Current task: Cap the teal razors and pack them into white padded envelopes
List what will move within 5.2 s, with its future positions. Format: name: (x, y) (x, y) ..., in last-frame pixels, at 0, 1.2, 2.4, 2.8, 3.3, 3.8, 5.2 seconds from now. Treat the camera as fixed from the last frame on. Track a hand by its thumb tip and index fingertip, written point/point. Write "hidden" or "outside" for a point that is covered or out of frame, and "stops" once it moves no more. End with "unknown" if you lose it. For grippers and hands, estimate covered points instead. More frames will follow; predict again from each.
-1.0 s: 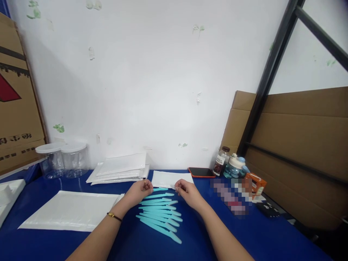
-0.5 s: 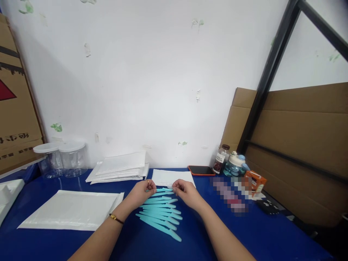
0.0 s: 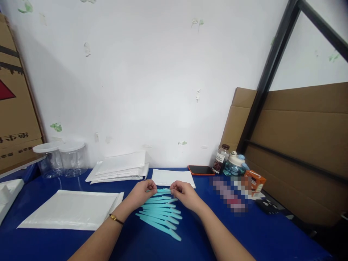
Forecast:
white padded envelope: (72, 210) (72, 210) (67, 223) (131, 205) (137, 214) (135, 230) outside
bunch of teal razors: (160, 211) (162, 207) (198, 219) (198, 176) (189, 171) (172, 173) hidden
left hand: (157, 190)/(156, 192) (160, 217)/(161, 204) (78, 245)/(105, 201) (146, 206)/(145, 183) (162, 200)/(154, 182) (165, 206)/(157, 183) outside
right hand: (174, 192)/(171, 192) (186, 185)/(186, 179) (187, 211)/(185, 212) (198, 161)/(188, 163) (187, 156)/(177, 157) (165, 163)/(157, 164) outside

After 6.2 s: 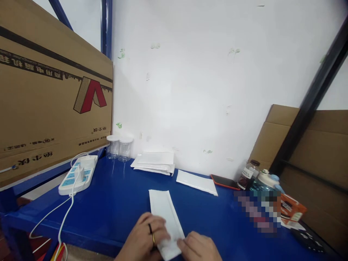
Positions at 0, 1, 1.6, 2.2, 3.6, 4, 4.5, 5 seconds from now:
white padded envelope: (166, 221) (159, 172) (179, 176) stops
white padded envelope: (197, 182) (194, 180) (210, 183) (204, 186) (181, 171) (176, 163) (159, 155) (153, 170)
left hand: (161, 241)/(171, 235) (154, 182)/(160, 179) (197, 197)/(201, 173) (187, 189)/(193, 173) (178, 174)/(184, 165) (179, 158)/(183, 158) (148, 155)/(157, 146) (145, 167)/(155, 163)

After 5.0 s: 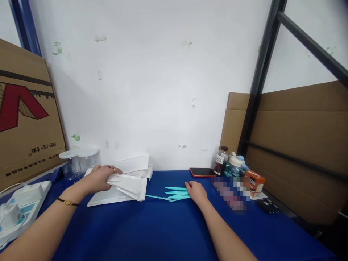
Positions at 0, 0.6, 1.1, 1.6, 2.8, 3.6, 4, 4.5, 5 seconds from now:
white padded envelope: (121, 183) (136, 168) (118, 187) (112, 190) stops
bunch of teal razors: (177, 194) (177, 194) (176, 196) (179, 197) (173, 196) (167, 204) (169, 209) stops
teal razor: hidden hidden hidden hidden (178, 185) (164, 176) (168, 187) (167, 188) hidden
left hand: (108, 183)/(122, 174) (129, 165)/(139, 163) (104, 198)/(115, 183) (110, 183)/(106, 184) (159, 199)/(158, 200) (161, 179)/(161, 181) (164, 187)/(165, 188) (163, 187)/(164, 183) (164, 191)/(164, 192)
right hand: (187, 182)/(189, 190) (186, 183)/(189, 190) (186, 183)/(188, 189) (189, 185)/(189, 190) (174, 200)/(173, 203) (169, 205)/(164, 193) (177, 185)/(175, 181) (187, 188)/(185, 184) (183, 193)/(185, 193)

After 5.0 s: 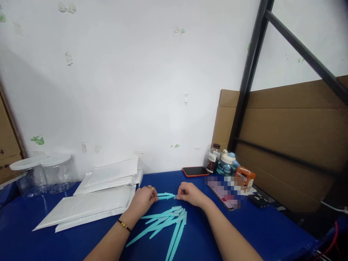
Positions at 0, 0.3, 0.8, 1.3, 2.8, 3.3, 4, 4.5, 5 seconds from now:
teal razor: hidden hidden hidden hidden (163, 226) (163, 226) (163, 226) (168, 208) (161, 217)
left hand: (157, 198)/(156, 200) (160, 201)/(158, 196) (158, 200)/(158, 202) (157, 217)/(156, 215) (151, 191)/(151, 194) (153, 197)/(154, 196) (162, 208)/(160, 201) (164, 209)/(162, 211) (160, 215)/(164, 192)
right hand: (178, 198)/(179, 198) (178, 203)/(179, 199) (180, 201)/(181, 198) (171, 216)/(173, 212) (178, 194)/(177, 192) (170, 204)/(168, 204) (183, 208)/(181, 204) (178, 207)/(178, 208) (184, 218)/(180, 211)

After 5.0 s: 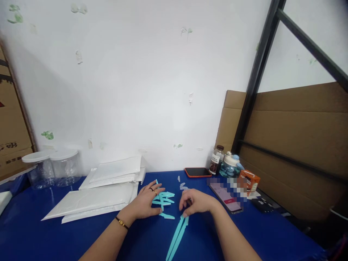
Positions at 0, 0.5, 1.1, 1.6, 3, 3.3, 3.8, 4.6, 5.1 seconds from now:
teal razor: (175, 236) (173, 205) (169, 193) hidden hidden hidden hidden hidden hidden
teal razor: (179, 239) (179, 239) (179, 239) (171, 231) hidden hidden hidden hidden hidden
teal razor: hidden hidden hidden hidden hidden (163, 196) (166, 203) (163, 224) (163, 224)
left hand: (161, 212)/(166, 190) (165, 211)/(165, 196) (161, 191)/(161, 198) (164, 200)/(163, 200) (157, 210)/(157, 213) (158, 203)/(157, 206) (161, 207)/(161, 209) (158, 203)/(158, 208) (157, 194)/(157, 198)
right hand: (185, 218)/(181, 210) (187, 207)/(187, 203) (182, 194)/(182, 194) (190, 229)/(187, 219) (187, 202)/(186, 201) (181, 197)/(179, 198) (175, 204)/(174, 206) (190, 200)/(188, 200) (180, 193)/(179, 191)

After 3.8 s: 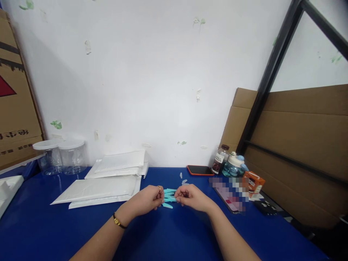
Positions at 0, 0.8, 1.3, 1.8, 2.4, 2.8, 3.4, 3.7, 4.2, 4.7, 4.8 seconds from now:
teal razor: (168, 197) (165, 218) stops
teal razor: hidden hidden (163, 190) (166, 190) (161, 210) stops
teal razor: hidden hidden hidden hidden hidden (163, 190) (167, 183) (168, 186) (165, 209) (166, 213) (166, 213)
left hand: (163, 201)/(163, 203) (160, 197)/(160, 202) (159, 188)/(160, 192) (162, 188)/(162, 192) (159, 197)/(162, 192) (159, 190)/(159, 191) (160, 183)/(156, 188) (162, 185)/(158, 190) (158, 199)/(161, 197) (158, 191)/(158, 192) (158, 191)/(158, 192)
right hand: (177, 200)/(176, 201) (192, 197)/(189, 196) (183, 189)/(181, 187) (179, 184)/(179, 188) (184, 195)/(181, 193) (181, 185)/(181, 188) (185, 181)/(183, 179) (181, 185)/(179, 183) (182, 208)/(179, 204) (191, 193)/(191, 192) (191, 192)/(191, 193)

